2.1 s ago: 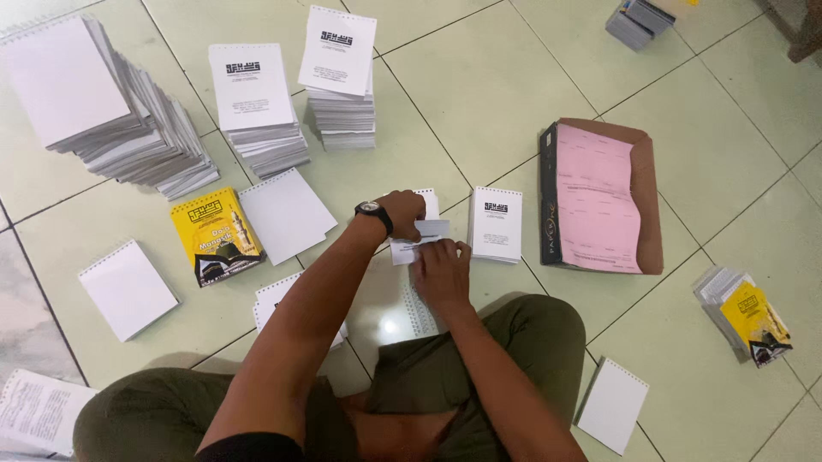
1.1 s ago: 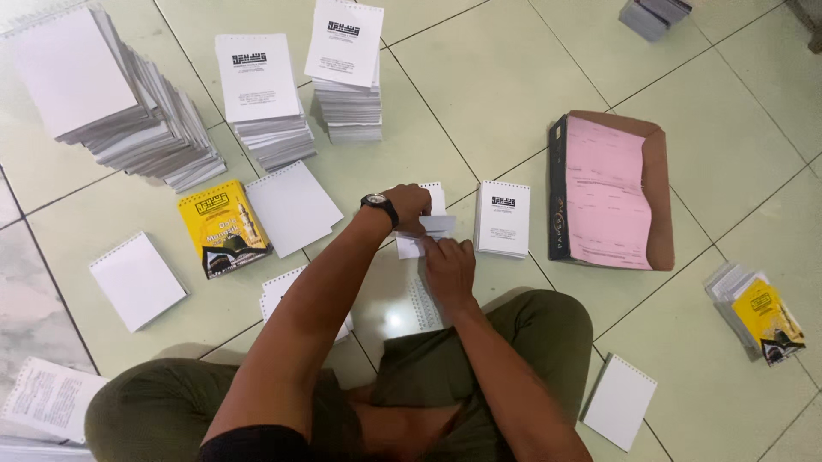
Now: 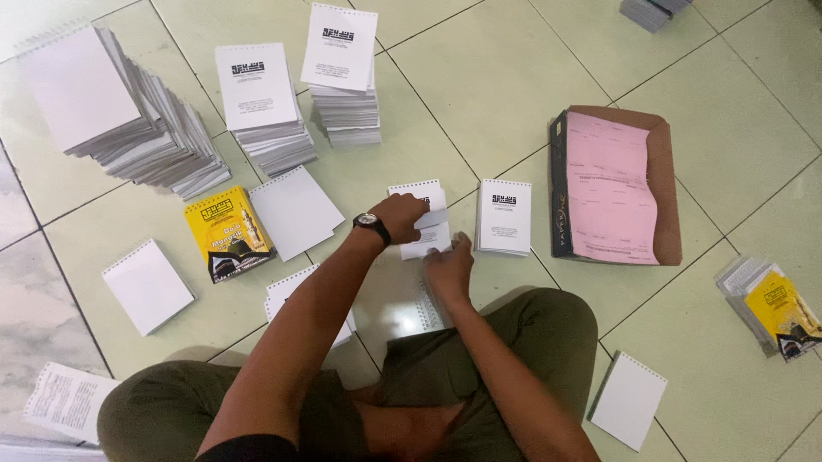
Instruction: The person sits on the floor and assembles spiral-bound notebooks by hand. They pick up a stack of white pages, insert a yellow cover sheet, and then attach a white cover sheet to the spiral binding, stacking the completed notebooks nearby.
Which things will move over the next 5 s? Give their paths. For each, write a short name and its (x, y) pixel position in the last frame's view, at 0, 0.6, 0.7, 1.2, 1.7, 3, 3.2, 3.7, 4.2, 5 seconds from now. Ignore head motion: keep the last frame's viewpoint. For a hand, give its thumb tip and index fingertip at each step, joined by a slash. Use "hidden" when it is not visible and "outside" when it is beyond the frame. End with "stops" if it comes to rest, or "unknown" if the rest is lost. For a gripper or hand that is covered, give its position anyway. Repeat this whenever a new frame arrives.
stack of printed white pages: (419, 210) (418, 210) (419, 209) (389, 154) (336, 125) (421, 204) (420, 201) (422, 207) (419, 214) (423, 215)
stack of printed white pages: hidden hidden hidden (419, 225) (300, 321) (305, 312) stops
left hand: (416, 233)/(420, 216) (416, 232)/(418, 217) (417, 232)/(418, 216) (376, 181)/(382, 164) (320, 185)/(321, 131) (411, 212)/(404, 189) (406, 214)/(401, 194) (404, 214)/(400, 195) (418, 263)/(421, 223) (425, 222)/(424, 215)
right hand: (435, 249)/(460, 236) (443, 231)/(457, 229) (442, 228)/(454, 229) (441, 238)/(447, 230) (316, 292)/(306, 281) (434, 213)/(444, 185) (439, 209)/(452, 178) (433, 220)/(445, 197) (431, 216)/(448, 212) (476, 217)/(443, 229)

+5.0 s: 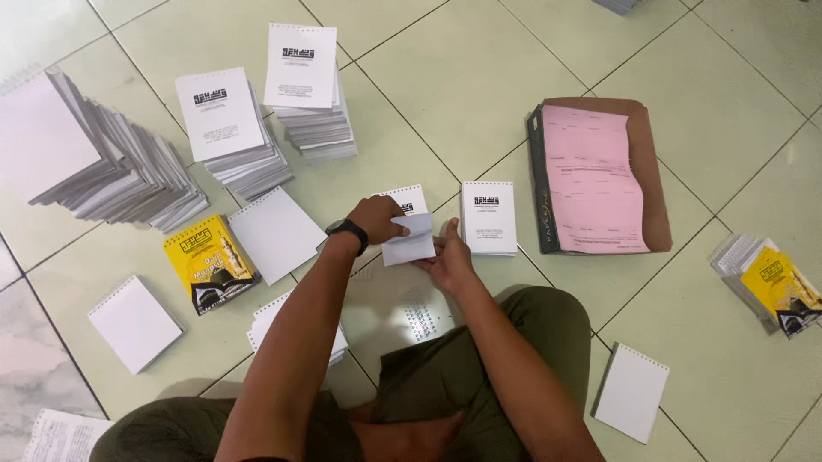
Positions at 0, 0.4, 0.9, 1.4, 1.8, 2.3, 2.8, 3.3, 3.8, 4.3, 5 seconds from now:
right hand: (458, 220)/(427, 235) (453, 222)/(424, 236) (454, 223)/(426, 237) (453, 222)/(427, 233) (453, 223)/(427, 234) (453, 222)/(426, 232) (450, 222)/(425, 233) (450, 222)/(424, 231) (449, 220)/(423, 232) (435, 231)/(423, 231) (417, 252)/(421, 231)

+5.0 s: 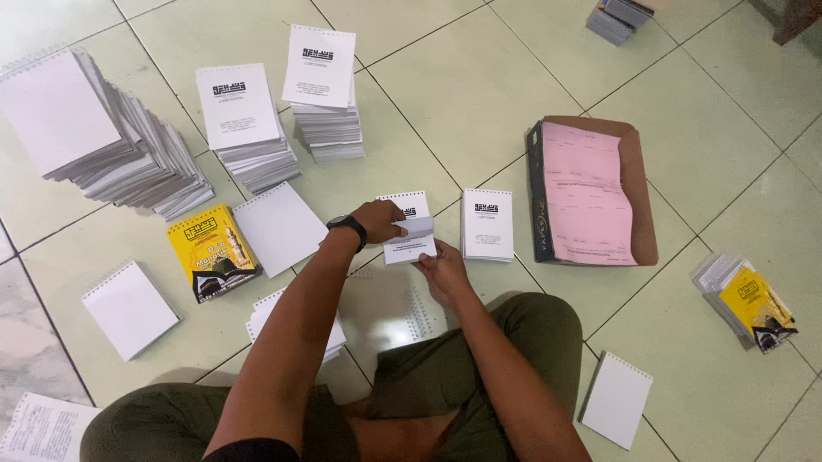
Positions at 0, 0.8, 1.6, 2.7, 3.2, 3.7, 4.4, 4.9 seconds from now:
left hand: (408, 231)/(407, 221) (409, 235)/(406, 224) (407, 239)/(404, 228) (409, 239)/(404, 229) (409, 238)/(404, 227) (409, 239)/(405, 227) (374, 222)/(370, 214) (394, 221)/(388, 211)
right hand: (417, 256)/(421, 236) (415, 238)/(418, 236) (416, 240)/(425, 240) (422, 251)/(438, 237) (420, 242)/(431, 240) (429, 238)/(427, 240) (422, 237)/(424, 233) (420, 245)/(429, 219)

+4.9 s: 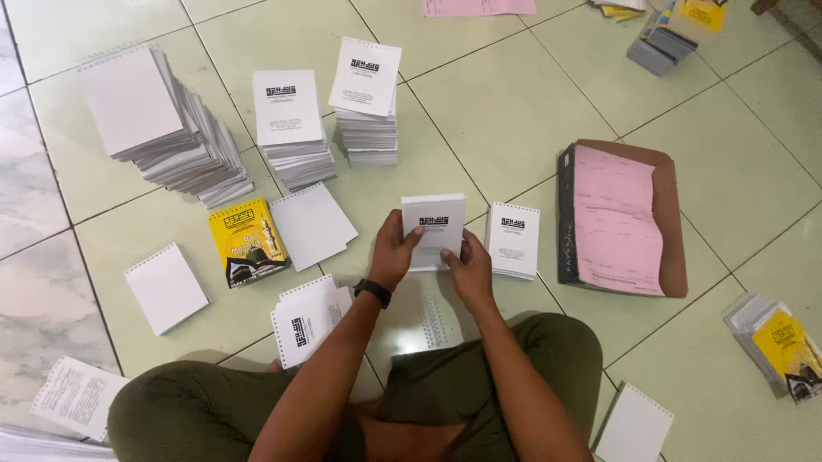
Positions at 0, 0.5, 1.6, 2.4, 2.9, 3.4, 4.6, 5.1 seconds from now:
stack of printed white pages: (433, 231) (426, 231) (308, 325) stops
stack of printed white pages: (422, 259) (422, 259) (416, 239) (421, 244) (408, 232) (134, 258) (107, 264) (110, 261)
left hand: (419, 226)/(415, 216) (406, 236)/(400, 222) (303, 345)/(294, 319) (402, 251)/(398, 232) (404, 243)/(394, 227) (137, 261)/(110, 249) (103, 262)/(83, 252) (107, 262)/(85, 252)
right hand: (442, 252)/(453, 227) (431, 251)/(442, 229) (408, 252)/(447, 245) (436, 257)/(436, 233) (417, 254)/(419, 239) (254, 259)/(265, 239) (241, 250)/(255, 248) (239, 246)/(260, 239)

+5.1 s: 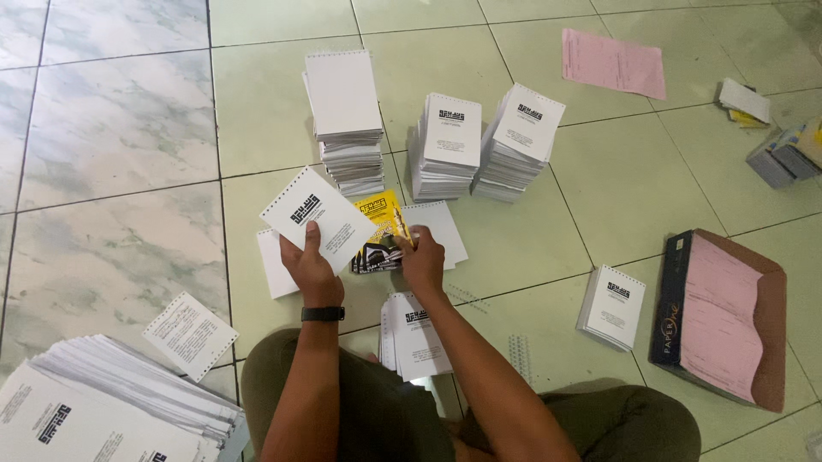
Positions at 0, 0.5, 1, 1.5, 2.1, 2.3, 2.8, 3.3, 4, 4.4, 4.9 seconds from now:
stack of printed white pages: (319, 221) (321, 219) (348, 227) (376, 233) (382, 233) (388, 234) (489, 266) (536, 277) (477, 258) (500, 305) (507, 322)
yellow cover sheet: (380, 230) (383, 222) (403, 208) (375, 222) (379, 223) (389, 227) (491, 235) hidden hidden hidden hidden
blank white cover sheet: (437, 231) (437, 231) (437, 231) (433, 233) (447, 217) (461, 218) (488, 268) (534, 280) (470, 258) (497, 305) (505, 323)
white spiral binding wire: (470, 298) (470, 298) hidden hidden hidden hidden hidden hidden (476, 300) (548, 290) (525, 286)
left hand: (311, 220)/(293, 207) (316, 218)/(302, 204) (346, 220)/(318, 202) (373, 224)/(363, 211) (378, 224)/(371, 214) (390, 229)/(375, 211) (484, 270)/(455, 245) (522, 279)/(521, 264) (479, 258)/(469, 243) (512, 303)/(488, 274) (502, 318)/(496, 306)
right hand: (394, 237)/(407, 236) (401, 238)/(411, 223) (419, 229)/(420, 233) (437, 247)/(468, 241) (465, 241)/(469, 254) (473, 240)/(471, 256) (497, 288)/(503, 264) (544, 291)/(547, 281) (483, 308)/(477, 292) (579, 289)/(566, 275) (532, 296)/(529, 282)

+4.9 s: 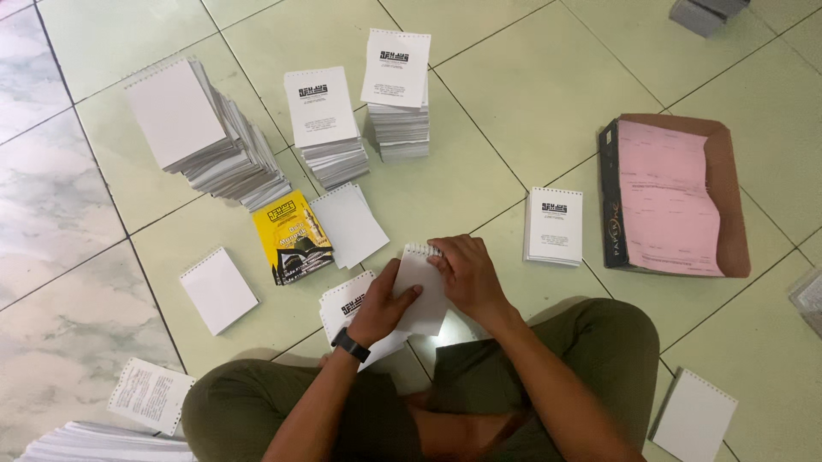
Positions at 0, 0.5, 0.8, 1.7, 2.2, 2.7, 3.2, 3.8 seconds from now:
stack of printed white pages: (421, 290) (425, 295) (428, 301) (430, 314) (421, 311) (417, 308) stops
blank white cover sheet: (421, 290) (425, 294) (428, 301) (429, 314) (420, 311) (416, 308) stops
white spiral binding wire: (425, 249) (438, 253) (444, 255) (447, 261) (442, 260) (438, 259) stops
left hand: (418, 286)/(412, 275) (419, 292)/(416, 277) (425, 297)/(425, 276) (426, 305)/(431, 284) (420, 303)/(426, 281) (413, 302)/(418, 278) stops
right hand: (431, 257)/(430, 243) (435, 260)/(437, 248) (436, 266)/(439, 248) (425, 270)/(430, 261) (426, 262)/(431, 257) (427, 259)/(433, 263) (426, 259)/(438, 260) (431, 263)/(437, 269)

